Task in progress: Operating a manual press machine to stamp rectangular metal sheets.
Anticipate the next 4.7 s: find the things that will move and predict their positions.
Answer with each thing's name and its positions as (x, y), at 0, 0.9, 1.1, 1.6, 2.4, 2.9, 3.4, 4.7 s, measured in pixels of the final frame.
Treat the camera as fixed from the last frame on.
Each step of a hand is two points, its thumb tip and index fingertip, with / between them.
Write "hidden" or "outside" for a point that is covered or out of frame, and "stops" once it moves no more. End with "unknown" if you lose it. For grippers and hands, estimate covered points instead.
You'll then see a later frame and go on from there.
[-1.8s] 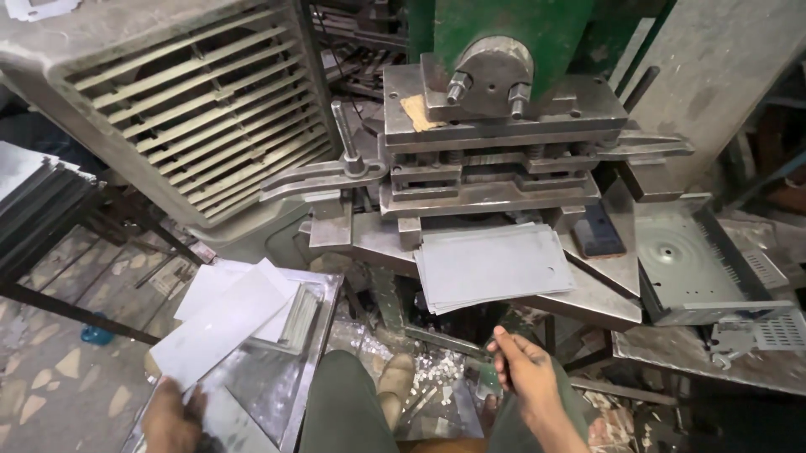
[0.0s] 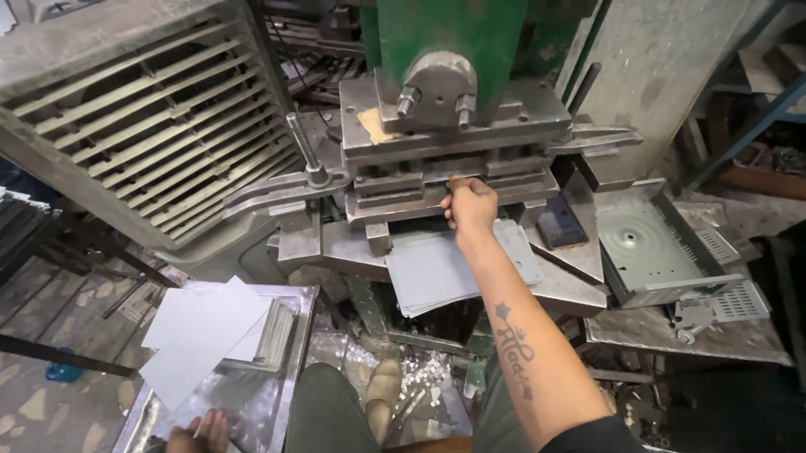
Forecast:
gray metal sheet: (441, 184) (465, 263) (448, 263) (448, 263) (448, 263) (448, 263) (448, 263) hidden
gray metal sheet: (205, 341) (187, 317) (302, 259) (425, 186) (440, 177) (442, 180) (458, 215) (451, 262)
gray metal sheet: hidden hidden (198, 322) (198, 322) (208, 323) (210, 328) (205, 333) (436, 178)
left hand: (188, 420)/(202, 409) (133, 393)/(152, 388) (247, 321)/(249, 315) (361, 227)/(376, 233) (268, 345)/(230, 328) (260, 369)/(235, 343) (248, 382)/(234, 346) (309, 282)/(316, 276)
right hand: (458, 180)/(448, 184) (478, 293)/(469, 301) (461, 300)/(455, 308) (438, 191)/(434, 195) (456, 176)/(448, 180) (457, 176)/(448, 179) (466, 242)/(463, 248) (431, 189)/(431, 192)

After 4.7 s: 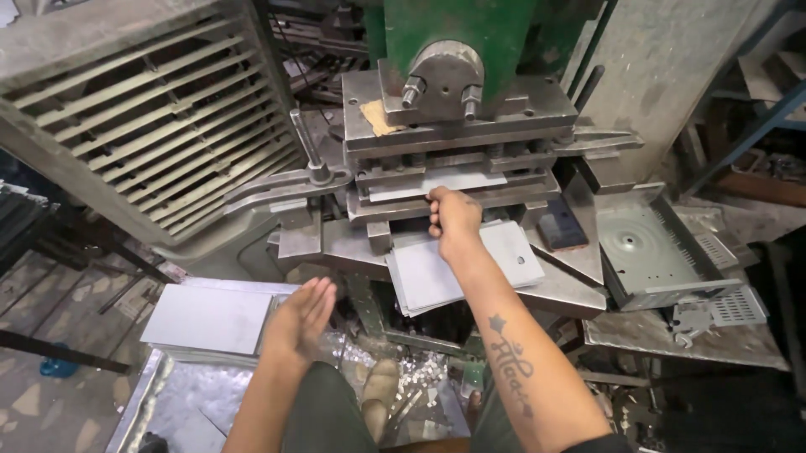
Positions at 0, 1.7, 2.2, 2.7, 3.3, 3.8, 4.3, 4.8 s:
gray metal sheet: (437, 184) (451, 174) (468, 257) (466, 253) (452, 266) stops
gray metal sheet: (208, 318) (208, 318) (208, 318) (208, 318) (211, 335) (214, 332) (225, 302) (454, 211)
right hand: (432, 194)/(432, 197) (460, 180)/(455, 181) (479, 288)/(471, 310) (474, 298)/(463, 304) (470, 325)/(459, 340) (450, 335)/(440, 353) (451, 343)/(441, 358) (453, 264)/(447, 253)

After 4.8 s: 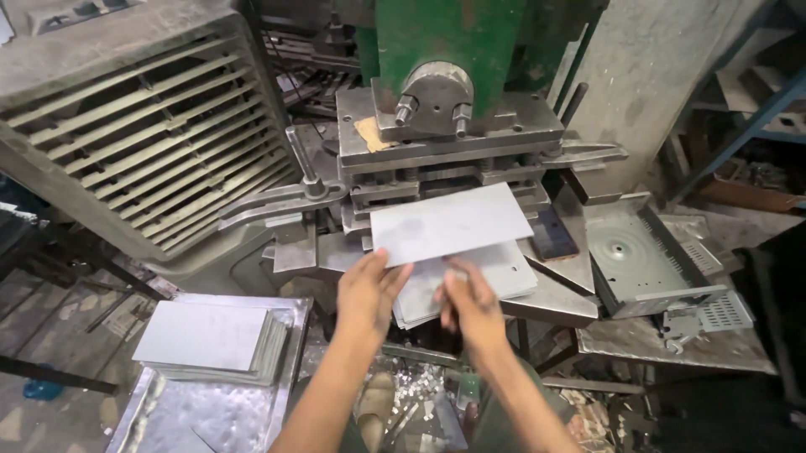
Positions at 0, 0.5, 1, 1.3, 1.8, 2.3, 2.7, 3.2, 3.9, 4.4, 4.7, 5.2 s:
gray metal sheet: (450, 223) (421, 194) (435, 191) (436, 189) (442, 192) (444, 221) (454, 276) (449, 278) (449, 278) (449, 278) (449, 278) hidden
gray metal sheet: (201, 335) (201, 335) (201, 335) (196, 332) (199, 335) (203, 346) (236, 315) (445, 217) (434, 194) (442, 196) (440, 200) (458, 282)
left hand: (380, 256)/(385, 253) (362, 249)/(370, 247) (254, 322)/(253, 315) (264, 364)/(222, 334) (254, 363)/(228, 340) (250, 366)/(229, 347) (153, 331)/(157, 330) (383, 219)/(392, 222) (243, 306)/(228, 310) (259, 360)/(244, 336) (257, 367)/(244, 339) (233, 363)/(227, 333)
right hand: (448, 275)/(442, 264) (428, 205)/(426, 206) (448, 193)/(440, 196) (447, 191)/(438, 197) (453, 191)/(443, 200) (449, 248)/(447, 253) (459, 305)/(451, 325) (442, 216)/(437, 220) (448, 190)/(440, 190) (452, 188)/(442, 193) (453, 189)/(447, 190) (468, 294)/(456, 307)

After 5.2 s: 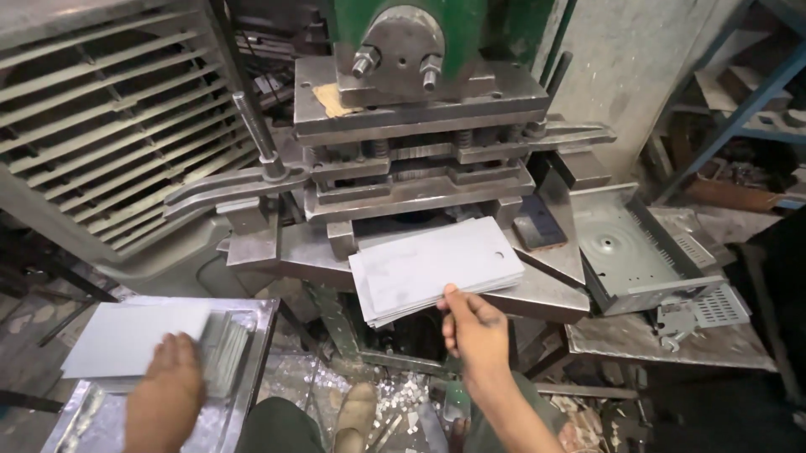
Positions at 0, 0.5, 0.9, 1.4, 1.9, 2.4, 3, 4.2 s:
gray metal sheet: (139, 338) (201, 273) (177, 236) (433, 202) (422, 195) (419, 170) (418, 177) (435, 272)
gray metal sheet: hidden (167, 339) (167, 339) (167, 339) (167, 339) (167, 339) (159, 338) (80, 442)
left hand: (185, 374)/(179, 340) (161, 290)/(166, 274) (60, 260)/(70, 242) (352, 227)/(352, 216) (338, 221)/(347, 216) (270, 287)/(278, 277) (245, 369)/(206, 331) outside
right hand: (451, 290)/(439, 305) (406, 313)/(394, 316) (428, 329)/(413, 330) (437, 223)/(430, 243) (427, 208)/(422, 215) (431, 176)/(423, 175) (433, 174)/(423, 180) (444, 371)/(438, 392)

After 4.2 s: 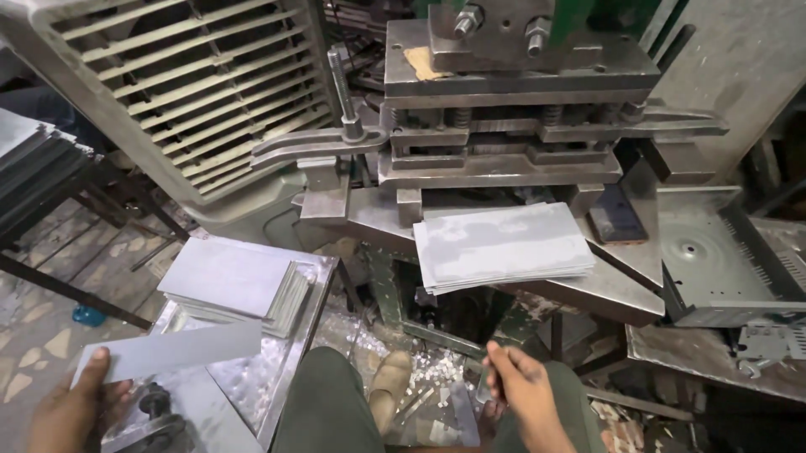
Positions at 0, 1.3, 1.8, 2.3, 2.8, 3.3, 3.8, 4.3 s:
gray metal sheet: (224, 276) (222, 279) (201, 272) (471, 194) (497, 148) (503, 145) stops
gray metal sheet: hidden hidden hidden (233, 270) (233, 270) (233, 270) (234, 282) (234, 289)
left hand: (94, 353)/(105, 377) (280, 297)/(229, 279) (197, 293)/(199, 268) (385, 207)/(396, 201) (398, 213)/(413, 217) (286, 244)/(283, 244) (280, 323)/(253, 299) (276, 331)/(256, 307)
right hand: (494, 347)/(484, 366) (486, 382)/(479, 393) (483, 381)/(478, 394) (488, 262)/(478, 243) (485, 152)/(480, 154) (518, 144)/(505, 150) (520, 146)/(504, 153) (518, 150)/(510, 146)

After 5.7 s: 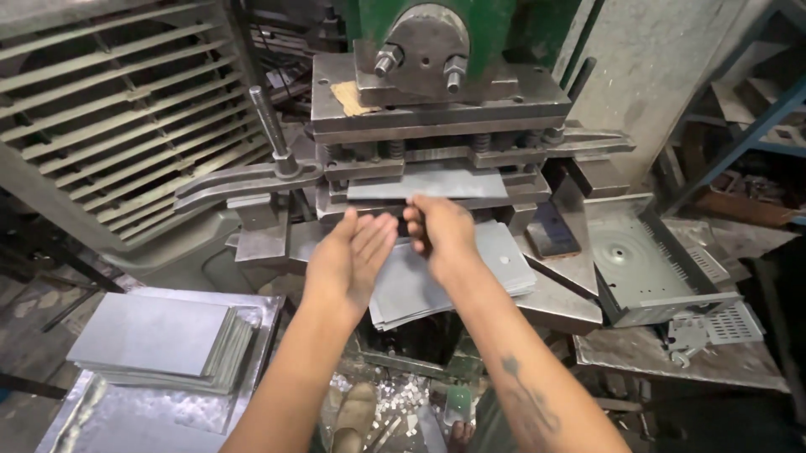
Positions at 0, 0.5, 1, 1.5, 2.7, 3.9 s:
gray metal sheet: (426, 185) (422, 173) (427, 174) (428, 175) (478, 265) (478, 265)
gray metal sheet: (149, 333) (149, 333) (148, 336) (156, 337) (373, 236) (426, 177)
left hand: (346, 210)/(368, 219) (244, 285)/(256, 279) (232, 363)/(184, 335) (226, 374)/(192, 346) (281, 261)/(294, 251) (224, 343)/(178, 335)
right hand: (420, 198)/(414, 200) (432, 179)/(426, 179) (434, 176)/(425, 179) (438, 174)/(429, 179) (419, 295)/(408, 282) (433, 176)/(424, 178)

